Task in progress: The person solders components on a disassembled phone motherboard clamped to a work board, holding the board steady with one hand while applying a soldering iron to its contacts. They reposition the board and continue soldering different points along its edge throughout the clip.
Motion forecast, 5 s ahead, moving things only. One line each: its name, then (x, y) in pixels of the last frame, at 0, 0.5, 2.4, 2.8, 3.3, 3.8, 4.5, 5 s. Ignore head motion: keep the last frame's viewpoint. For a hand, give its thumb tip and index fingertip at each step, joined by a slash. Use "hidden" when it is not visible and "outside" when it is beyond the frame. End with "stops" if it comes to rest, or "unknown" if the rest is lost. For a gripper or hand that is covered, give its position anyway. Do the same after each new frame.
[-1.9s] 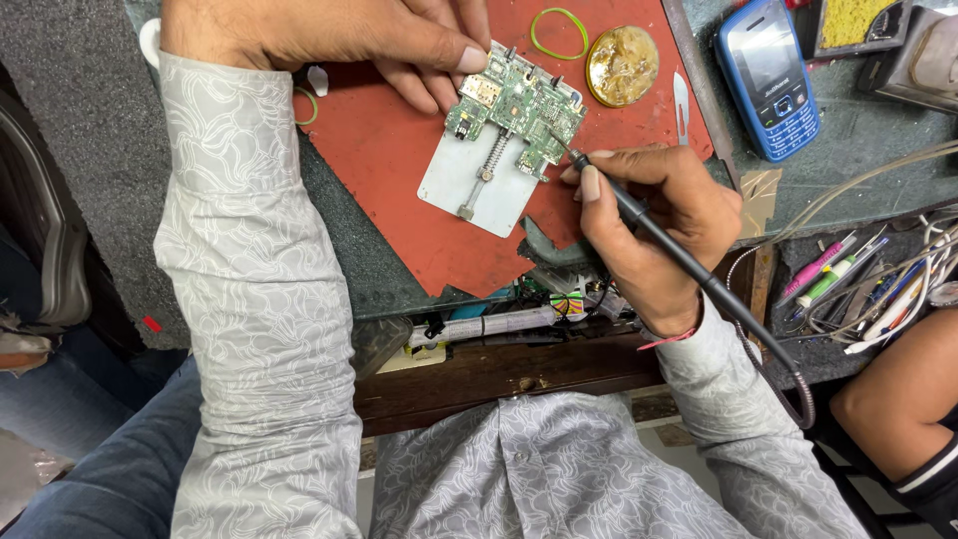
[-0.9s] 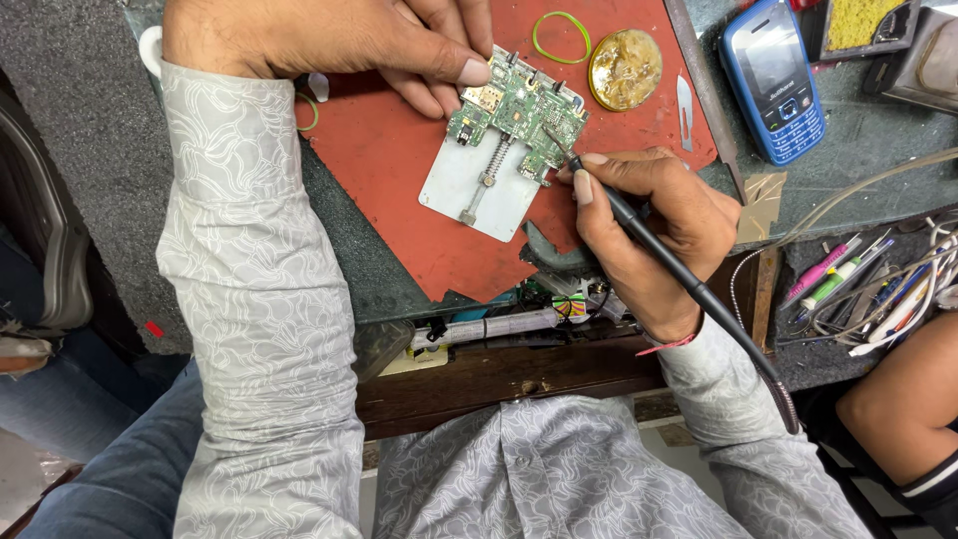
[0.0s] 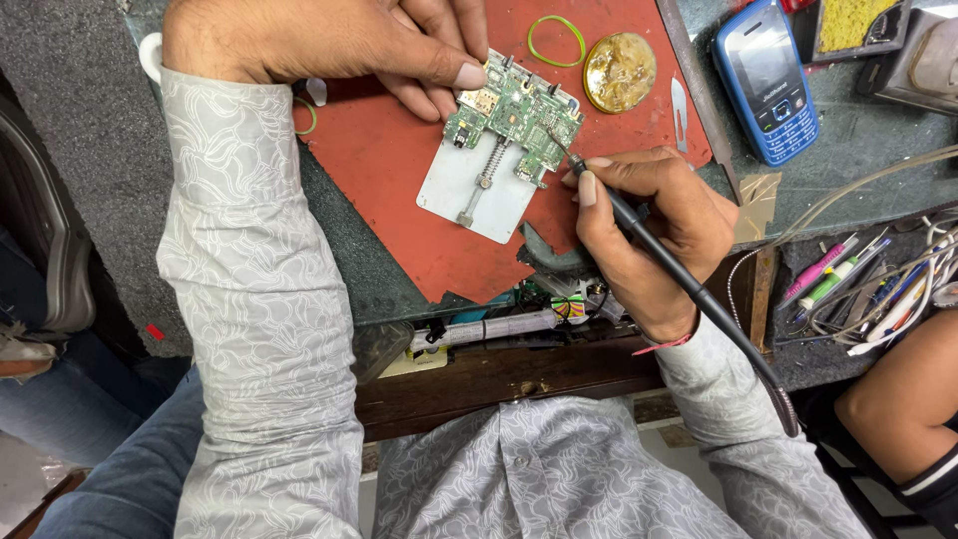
green phone motherboard clamped in metal holder: (500, 142) (501, 141) (527, 75) (502, 168) (495, 117) (491, 150) stops
black soldering iron: (665, 259) (663, 262) (728, 244) (729, 253) (739, 218) (672, 263) (673, 270) (688, 228)
left hand: (472, 61)/(473, 55) (472, 59)/(472, 53) (495, 108)/(495, 51) (453, 165)/(476, 130) (524, 51)/(510, 46) (530, 84)/(526, 66) (533, 87)/(528, 75) (538, 88)/(519, 80)
right hand: (587, 176)/(604, 172) (584, 182)/(605, 181) (721, 165)/(741, 141) (715, 167)/(732, 139) (635, 182)/(627, 169) (594, 197)/(606, 175) (592, 199)/(600, 188) (598, 177)/(599, 166)

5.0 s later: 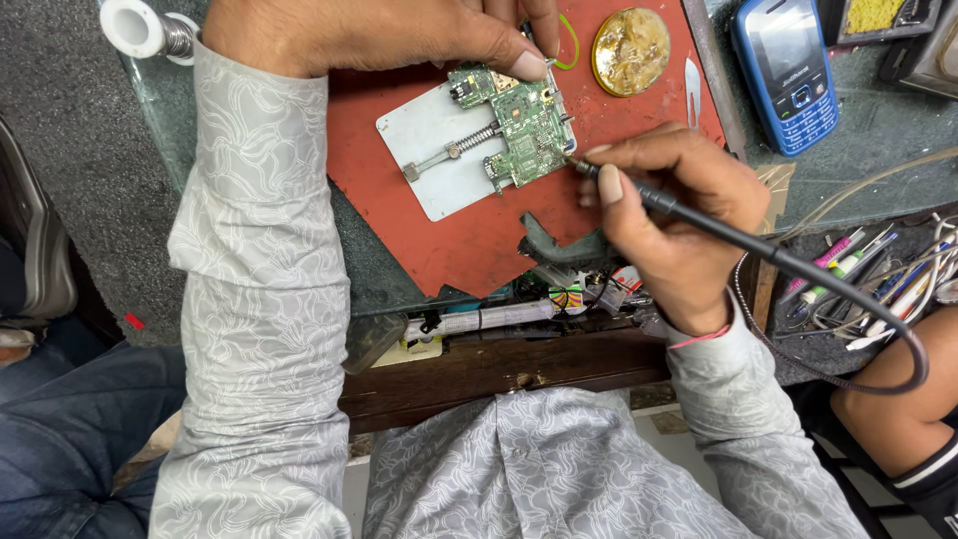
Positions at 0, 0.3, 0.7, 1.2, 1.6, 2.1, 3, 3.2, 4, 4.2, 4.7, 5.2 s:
black soldering iron: (704, 222) (732, 186) (704, 231) (696, 231) (702, 227) (702, 225) (709, 218) (703, 220) (703, 220) (711, 219) stops
left hand: (547, 66)/(525, 57) (550, 47)/(560, 49) stops
right hand: (608, 166)/(609, 154) (628, 176)/(616, 158) (595, 171)/(611, 166) (583, 173)/(602, 169) (585, 172)/(603, 168) (588, 169)/(607, 168) (598, 162)/(616, 167) (595, 168)/(610, 165) (594, 168)/(610, 167) (598, 166)/(612, 167) (606, 159)/(622, 174) (600, 160)/(619, 174)

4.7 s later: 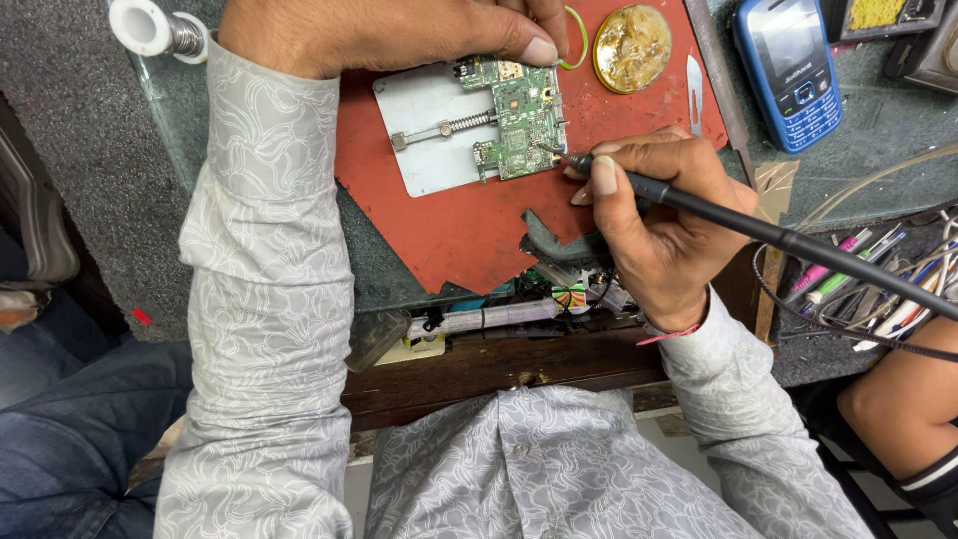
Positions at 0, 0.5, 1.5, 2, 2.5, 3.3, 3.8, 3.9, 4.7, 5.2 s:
black soldering iron: (716, 214) (709, 214) (705, 218) (704, 218) (743, 213) (675, 226) (674, 227) (697, 219) (685, 247) (673, 243)
right hand: (604, 156)/(621, 170) (599, 156)/(618, 171) (595, 161)/(613, 162) (594, 162)/(611, 159) (642, 137)/(658, 141) (631, 130)/(644, 122) (638, 131)/(652, 125) (654, 122)/(663, 127) (595, 184)/(616, 170) (579, 186)/(602, 178)

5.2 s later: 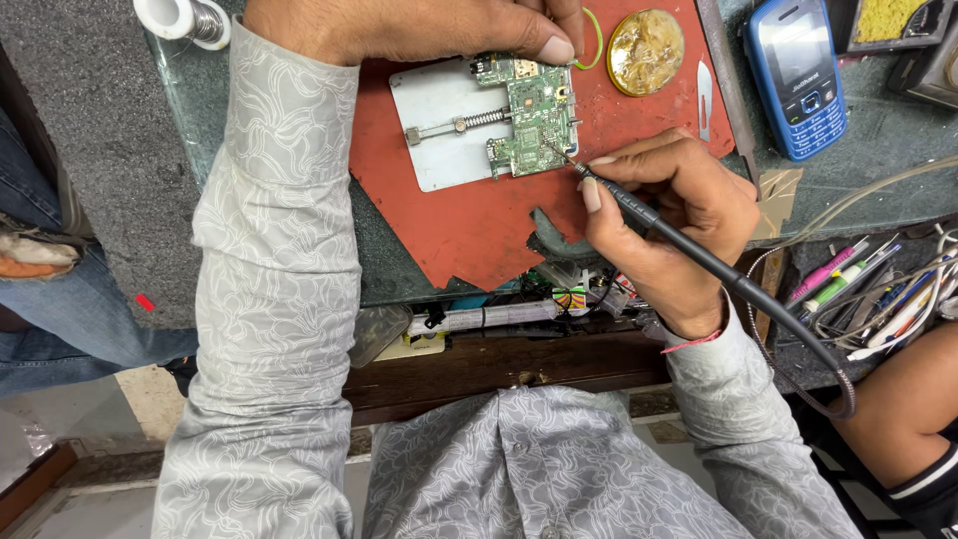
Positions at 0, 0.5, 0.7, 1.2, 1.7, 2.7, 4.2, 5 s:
black soldering iron: (681, 243) (682, 239) (680, 240) (678, 247) (698, 247) (688, 243) (702, 251) (711, 255)
left hand: (565, 45)/(574, 34) (565, 45)/(574, 39) (565, 45)/(574, 38) (566, 53)/(568, 37) (584, 72)/(592, 56) (563, 35)/(586, 17) (562, 31)/(580, 23) (572, 25)/(576, 21)
right hand: (589, 185)/(613, 177) (591, 181)/(613, 172) (589, 184)/(612, 174) (588, 186)/(610, 173) (603, 187)/(622, 173) (595, 184)/(616, 171) (612, 181)/(633, 171) (616, 188)/(635, 178)

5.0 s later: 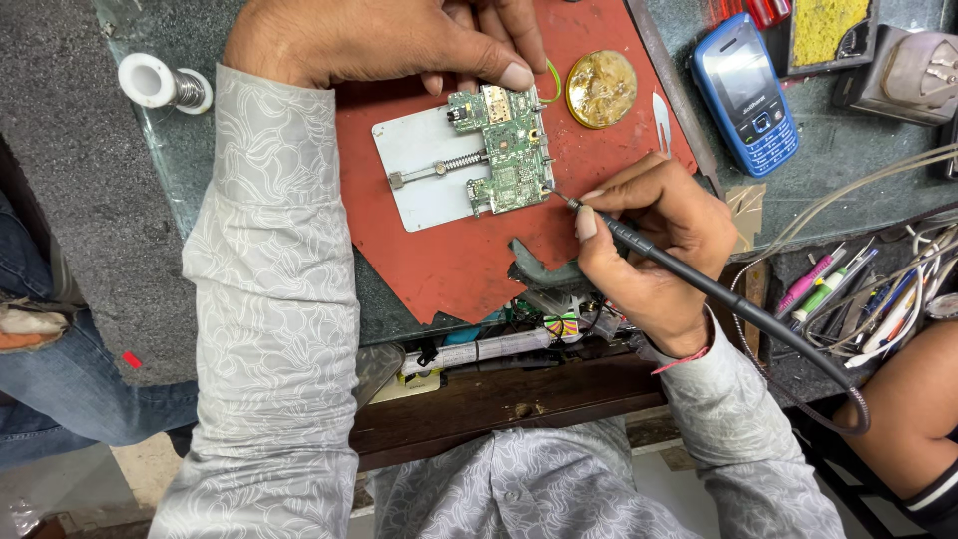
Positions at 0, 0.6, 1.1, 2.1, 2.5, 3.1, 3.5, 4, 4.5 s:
black soldering iron: (683, 271) (677, 272) (676, 275) (671, 263) (667, 260) (662, 260) (654, 265) (715, 229) (699, 209)
right hand: (586, 214)/(603, 204) (582, 215)/(599, 206) (582, 217)/(599, 208) (581, 206)/(598, 199) (581, 204)/(595, 191) (577, 201)/(593, 187) (573, 201)/(591, 187) (633, 153)/(651, 154) (617, 142)/(631, 136)

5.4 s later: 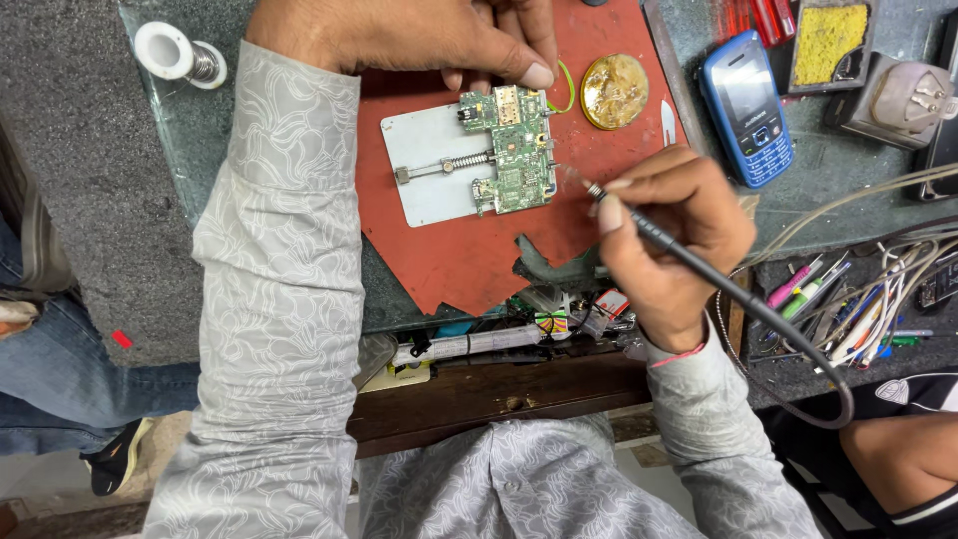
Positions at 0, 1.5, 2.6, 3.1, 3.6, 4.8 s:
black soldering iron: (700, 268) (653, 261) stops
right hand: (613, 195)/(632, 194) (571, 213)/(589, 206) stops

